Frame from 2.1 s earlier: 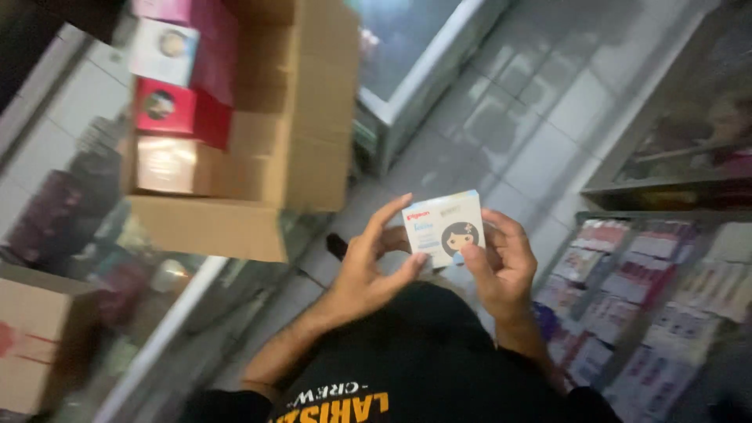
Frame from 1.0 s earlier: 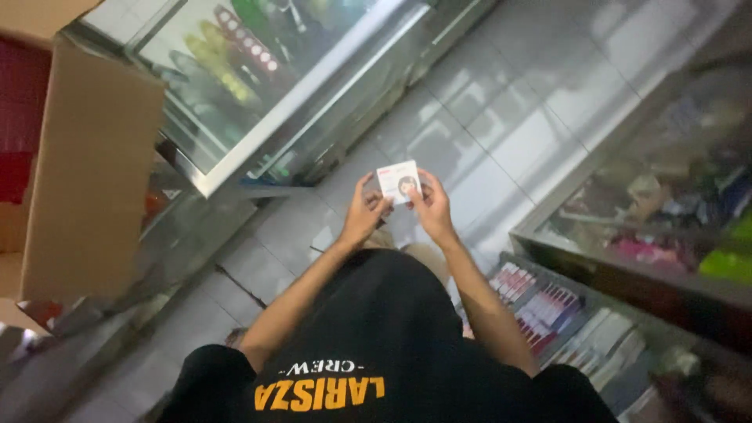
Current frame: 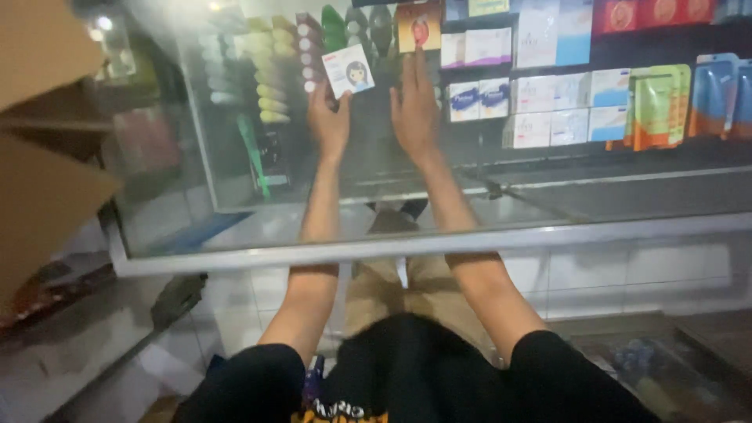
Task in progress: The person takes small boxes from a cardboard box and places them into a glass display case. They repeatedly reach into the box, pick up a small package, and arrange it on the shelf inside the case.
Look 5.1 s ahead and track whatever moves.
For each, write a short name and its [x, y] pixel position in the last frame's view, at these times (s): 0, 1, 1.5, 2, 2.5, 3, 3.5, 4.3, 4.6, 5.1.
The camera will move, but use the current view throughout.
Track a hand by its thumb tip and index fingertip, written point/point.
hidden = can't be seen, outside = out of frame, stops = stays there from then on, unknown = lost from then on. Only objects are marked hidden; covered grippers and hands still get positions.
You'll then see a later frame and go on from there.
white Pigeon powder box with cartoon girl: [348, 72] [370, 55] [372, 55] [370, 52] [365, 45] [363, 24] stops
left hand: [345, 97]/[334, 82] [381, 66]/[351, 53] [391, 70]/[352, 55] [388, 69]/[348, 53] [383, 61]/[341, 45] [384, 75]/[339, 55] [362, 235]/[350, 217] [108, 399]/[87, 371] [2, 417]/outside outside
right hand: [392, 91]/[405, 58] [400, 91]/[398, 67] [403, 90]/[398, 68] [395, 84]/[396, 60] [394, 82]/[394, 58] [387, 118]/[388, 86] [388, 220]/[391, 220] [150, 371]/[134, 358] [33, 392]/[7, 374] outside

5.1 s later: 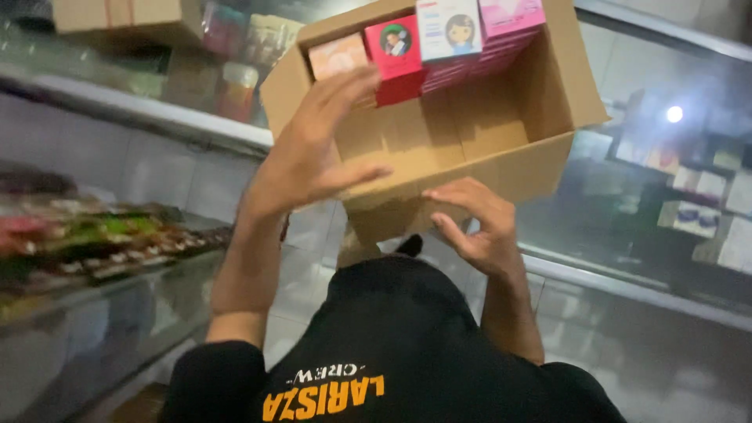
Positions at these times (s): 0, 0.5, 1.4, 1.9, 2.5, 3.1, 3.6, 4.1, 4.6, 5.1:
white and blue Pigeon powder box with cartoon girl: [448, 27] [457, 49] [435, 138] [465, 206] [562, 414] [588, 309] [662, 211] [655, 173] [660, 169] [661, 166]
left hand: [397, 176]/[384, 80] [448, 85]/outside [403, 175]/[446, 57] [427, 242]/[473, 141] outside/[583, 384] [582, 327]/[574, 287] [657, 227]/[652, 185] [660, 179]/[645, 170] [665, 172]/[640, 166] [668, 170]/[641, 165]
right hand: [431, 218]/[430, 199] [415, 154]/[425, 138] [454, 189]/[484, 162] [479, 252]/[511, 226] outside/[577, 422] [603, 323]/[604, 313] [690, 228]/[696, 212] [686, 201]/[704, 187] [681, 207]/[688, 187] [679, 208]/[689, 181]

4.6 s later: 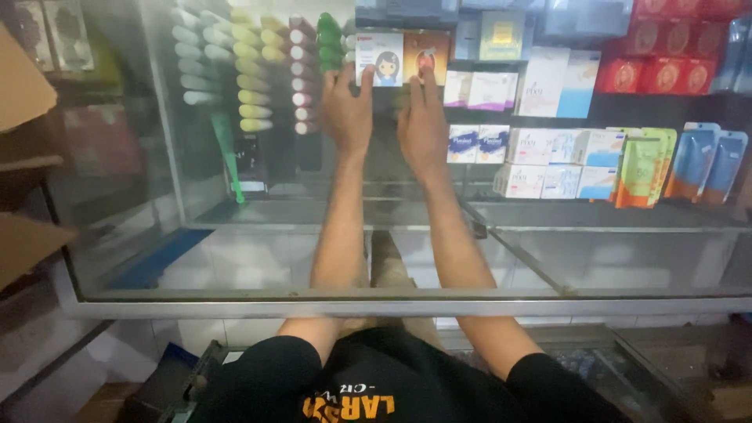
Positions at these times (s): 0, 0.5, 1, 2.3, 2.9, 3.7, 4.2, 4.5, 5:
white and blue Pigeon powder box with cartoon girl: [380, 59] [382, 54] [375, 44] [321, 39] stops
left hand: [370, 68]/[354, 63] [372, 64]/[358, 61] [368, 57]/[349, 55] [374, 228]/[379, 212] [256, 338]/[258, 320] outside outside outside outside
right hand: [412, 108]/[412, 77] [407, 111]/[406, 71] [397, 103]/[401, 57] [377, 233]/[363, 220] [255, 348]/[247, 316] outside outside outside outside

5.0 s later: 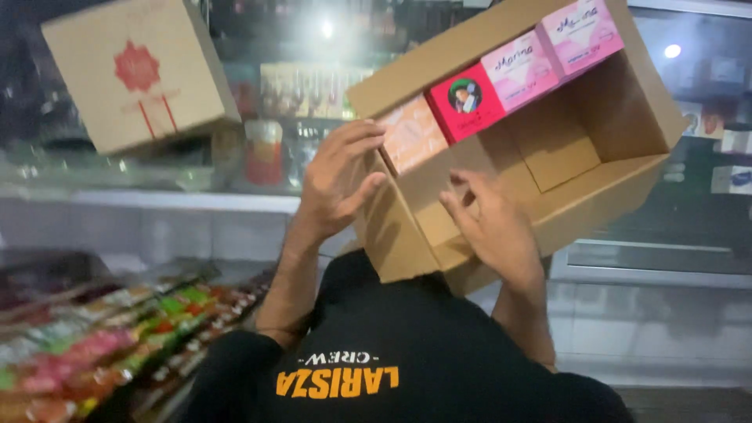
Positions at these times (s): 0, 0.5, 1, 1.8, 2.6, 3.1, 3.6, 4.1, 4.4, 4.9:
peach patterned powder box: [410, 134] [410, 134] [408, 138] [421, 142] [421, 140] [439, 177] [493, 257] [575, 336] outside outside
left hand: [385, 171]/[382, 137] [394, 152]/[392, 108] [394, 152]/[395, 111] [414, 175]/[417, 108] [420, 168]/[419, 120] [431, 229]/[392, 125] [465, 303]/[477, 197] [547, 378]/[569, 294] outside/[688, 395] outside
right hand: [446, 193]/[452, 170] [414, 174]/[426, 163] [416, 175]/[434, 156] [419, 168]/[432, 167] [432, 170]/[432, 139] [473, 228]/[461, 209] [508, 284]/[540, 251] [581, 370]/[613, 339] outside outside

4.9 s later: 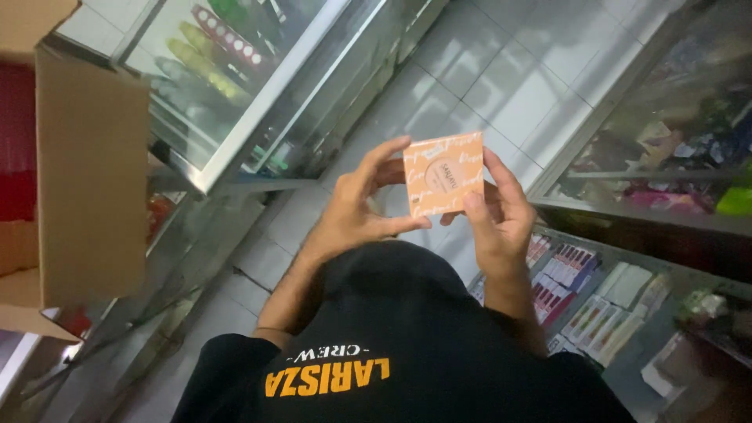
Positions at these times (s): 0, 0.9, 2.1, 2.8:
peach patterned powder box: [444, 174] [467, 13] outside outside
left hand: [427, 227]/[404, 135] [474, 44]/[444, 7] outside outside
right hand: [472, 196]/[485, 153] [484, 14]/outside outside outside

